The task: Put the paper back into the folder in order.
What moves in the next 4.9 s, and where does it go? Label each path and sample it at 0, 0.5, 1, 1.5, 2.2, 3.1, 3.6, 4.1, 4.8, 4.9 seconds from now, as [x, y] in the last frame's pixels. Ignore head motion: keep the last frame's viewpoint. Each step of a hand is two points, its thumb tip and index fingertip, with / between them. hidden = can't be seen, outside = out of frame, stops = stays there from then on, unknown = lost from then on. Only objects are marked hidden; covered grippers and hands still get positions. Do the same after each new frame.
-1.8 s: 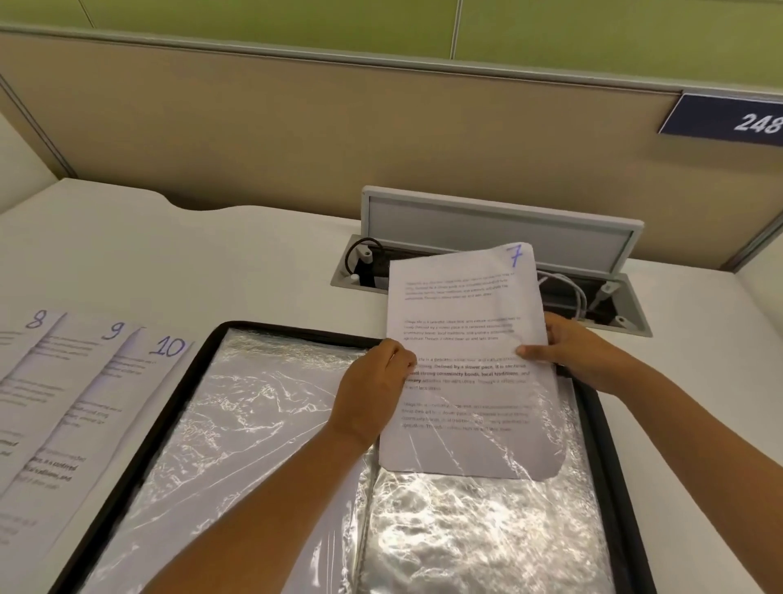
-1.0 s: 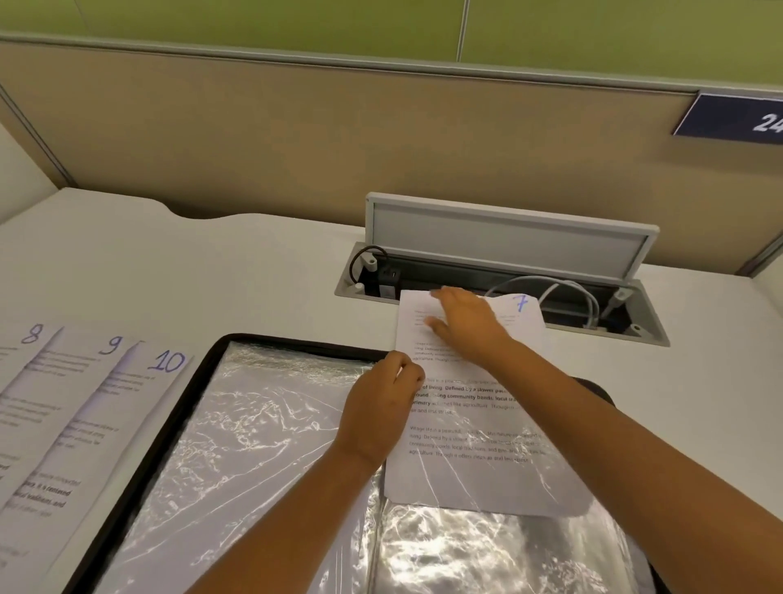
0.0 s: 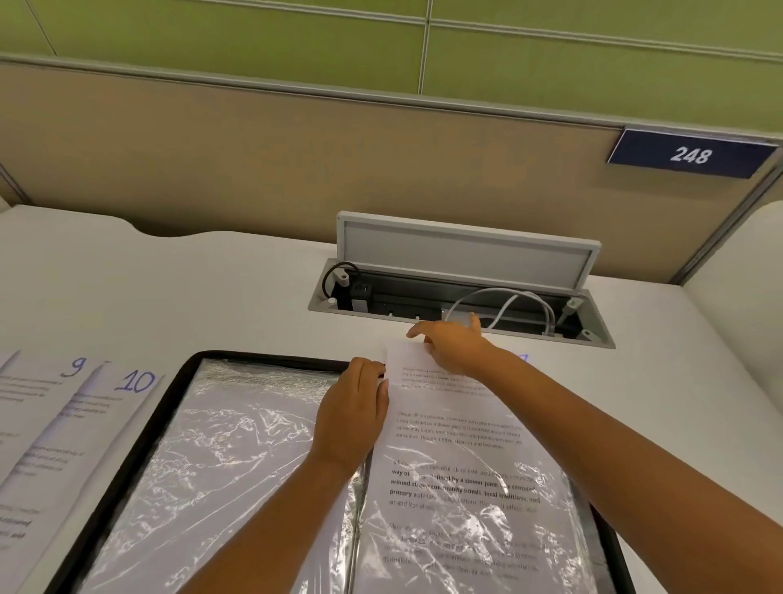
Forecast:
printed sheet numbered 7: [471, 472] [462, 491] [467, 496] [459, 514] [463, 540] [470, 574] stops
clear plastic sleeve: [475, 496] [466, 502] [473, 544] stops
left hand: [383, 376]/[380, 374] [383, 375]/[379, 375] [361, 430]/[354, 397] [344, 430]/[340, 409] [344, 428]/[340, 409] [346, 430]/[342, 405] [346, 436]/[343, 399] [344, 437]/[341, 399] [345, 435]/[340, 393] [344, 432]/[338, 392]
right hand: [430, 343]/[408, 329] [417, 356]/[396, 338] [393, 361]/[403, 329] [379, 360]/[398, 338] [400, 375]/[390, 351] [396, 389]/[373, 346] [391, 422]/[406, 387] [541, 436]/[551, 416] [367, 567]/[404, 495] [437, 569]/[471, 493]

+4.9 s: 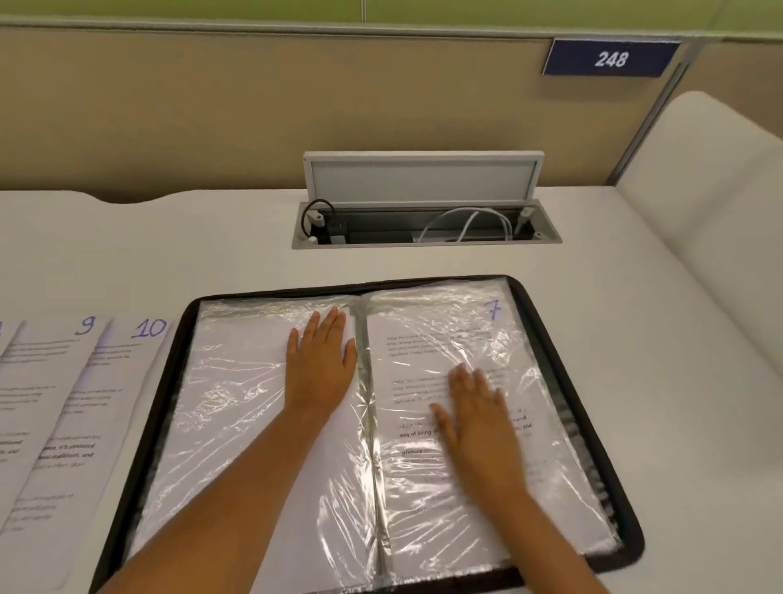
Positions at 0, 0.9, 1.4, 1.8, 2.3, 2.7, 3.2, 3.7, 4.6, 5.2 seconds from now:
printed sheet numbered 7: [471, 423] [471, 423] [471, 423] [471, 423] [465, 419] [465, 425] [408, 426] [256, 465] [258, 440] [258, 440]
clear plastic sleeve: [473, 416] [473, 416] [473, 416] [470, 415] [469, 412] [468, 419] [410, 417] [256, 461] [254, 437] [254, 437]
left hand: [349, 335]/[338, 308] [413, 408]/[404, 360] [283, 476]/[274, 431] [256, 477]/[249, 437] [256, 480]/[251, 437] [257, 481]/[251, 436] [259, 480]/[253, 439] [161, 470]/[154, 441] [292, 478]/[298, 443] [225, 493]/[234, 451]
right hand: [441, 405]/[459, 358] [524, 397]/[536, 366] [524, 399]/[536, 368] [529, 398]/[530, 392] [565, 435]/[566, 463] [566, 440]/[575, 445] [406, 479]/[412, 461] [236, 523]/[235, 480] [350, 497]/[356, 449] [281, 497]/[310, 410]

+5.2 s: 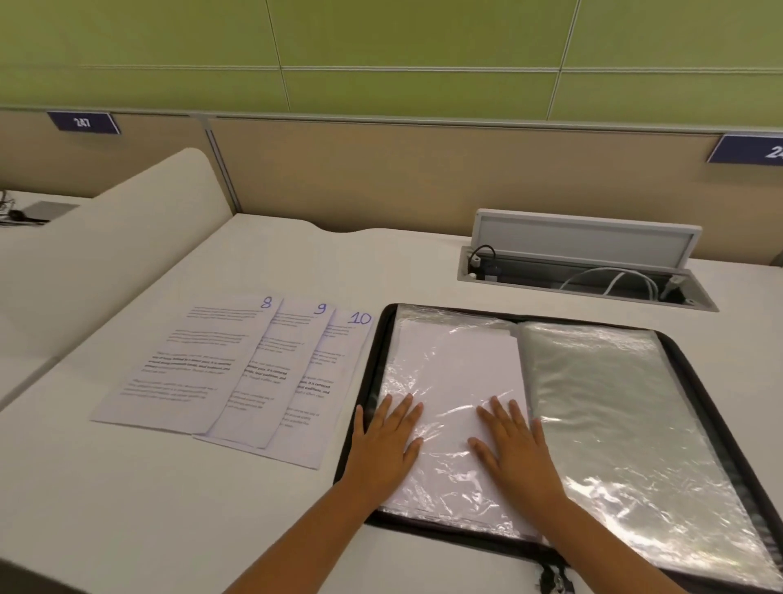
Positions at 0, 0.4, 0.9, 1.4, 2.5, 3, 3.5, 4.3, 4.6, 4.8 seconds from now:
printed sheet numbered 8: [193, 361] [193, 361] [200, 358] [205, 353] [521, 392] [611, 390] [685, 342] [659, 235] [612, 216] [572, 237]
clear plastic sleeve: [630, 435] [630, 435] [630, 435] [630, 435] [630, 435] [630, 435] [630, 435] [609, 419] [613, 414] [612, 408]
left hand: [416, 442]/[415, 417] [330, 403]/[327, 380] [213, 423]/[215, 396] [199, 397]/[198, 371] [555, 477]/[570, 449] [562, 451]/[562, 423] [546, 350]/[545, 324] [541, 334]/[546, 331] stops
right hand: [482, 442]/[480, 399] [442, 416]/[450, 379] [438, 414]/[447, 383] [439, 414]/[446, 382] [588, 407]/[572, 398] [687, 407]/[673, 398] [760, 345]/[745, 331] [669, 283]/[680, 275] [631, 254]/[639, 241] [611, 258]/[613, 242]

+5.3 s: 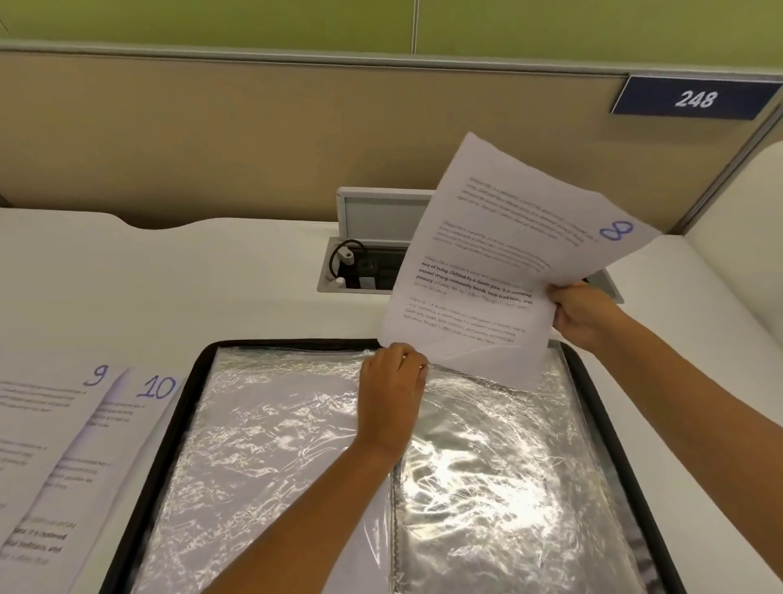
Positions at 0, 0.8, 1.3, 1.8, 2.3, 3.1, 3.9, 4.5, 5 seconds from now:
printed sheet numbered 8: [499, 263] [508, 257] [501, 278] [486, 303] [469, 351] [493, 411] [504, 517] [510, 518] [510, 518]
clear plastic sleeve: [504, 475] [504, 470] [505, 472] [504, 470] [504, 465] [507, 458] [505, 498] [513, 506] [513, 506]
left hand: [421, 367]/[422, 363] [424, 361]/[423, 362] [420, 371]/[422, 361] [425, 359]/[425, 342] [434, 357]/[433, 346] [418, 346]/[413, 329] [396, 339]/[387, 323] [374, 474]/[374, 443] [250, 491]/[235, 433]
right hand: [539, 291]/[532, 268] [540, 319]/[514, 288] [546, 327]/[522, 299] [526, 330]/[513, 311] [436, 310]/[440, 281] [417, 304]/[429, 283] [417, 370]/[428, 354] [386, 468]/[392, 420] [552, 443]/[571, 402]

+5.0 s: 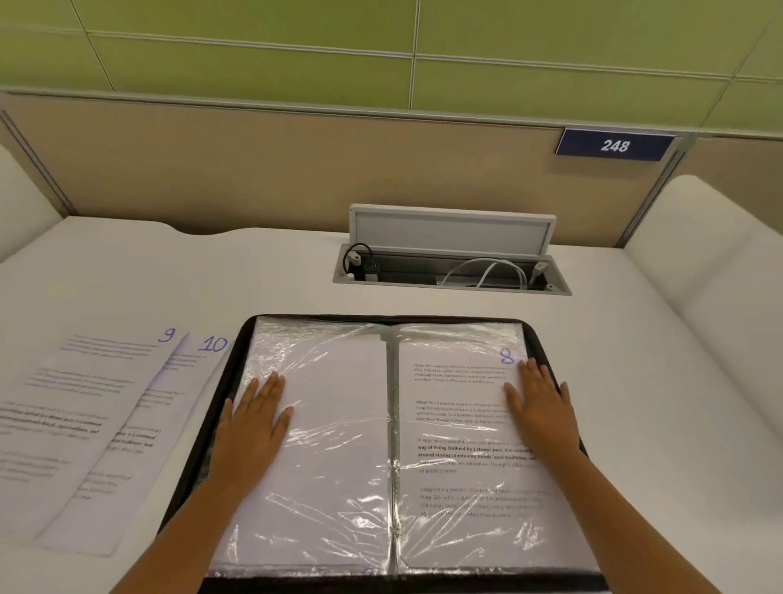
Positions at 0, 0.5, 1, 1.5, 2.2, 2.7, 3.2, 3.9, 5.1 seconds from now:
printed sheet numbered 8: [477, 443] [477, 443] [470, 444] [475, 441] [454, 439] [340, 440] [285, 432] stops
printed sheet numbered 9: [67, 429] [67, 429] [67, 429] [67, 429] [67, 429] [67, 429] [67, 429] [89, 412] [312, 378]
clear plastic sleeve: [480, 437] [480, 437] [473, 439] [478, 434] [458, 430] [339, 436] [282, 426] stops
left hand: [289, 406]/[273, 377] [285, 410]/[276, 381] [286, 409]/[278, 383] [287, 408]/[279, 385] [286, 410]/[284, 392] [225, 377]/[222, 360] [125, 409]/[108, 378] [107, 447]/[106, 433] [330, 395]/[316, 408]
right hand: [508, 385]/[525, 360] [537, 424]/[552, 419] [519, 435]/[545, 409] [534, 428]/[535, 443] [453, 422]/[469, 432] [228, 424]/[237, 434] [276, 417]/[283, 407] [306, 431]/[350, 392] [373, 410]/[361, 394]

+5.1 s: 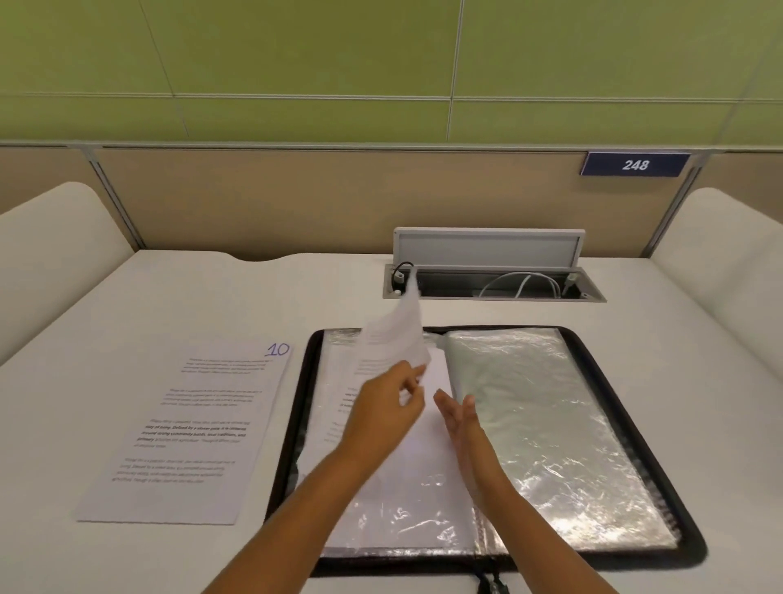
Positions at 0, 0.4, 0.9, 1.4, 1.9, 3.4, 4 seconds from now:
printed sheet numbered 9: [373, 386] [431, 415] [529, 405] [568, 310] [564, 260] [533, 221] [526, 253]
clear plastic sleeve: [544, 431] [544, 431] [544, 431] [544, 431] [536, 428] [537, 408] [536, 407]
left hand: [420, 387]/[415, 395] [508, 437]/[503, 449] [472, 406]/[456, 369] [472, 359]/[466, 342] [467, 342]/[471, 343] [518, 359]/[512, 336] [494, 343]/[492, 345]
right hand: [462, 397]/[436, 391] [508, 404]/[479, 416] [592, 408]/[576, 397] [591, 351]/[587, 338] [571, 298]/[574, 286] [530, 271]/[530, 259] [551, 284]/[535, 281]

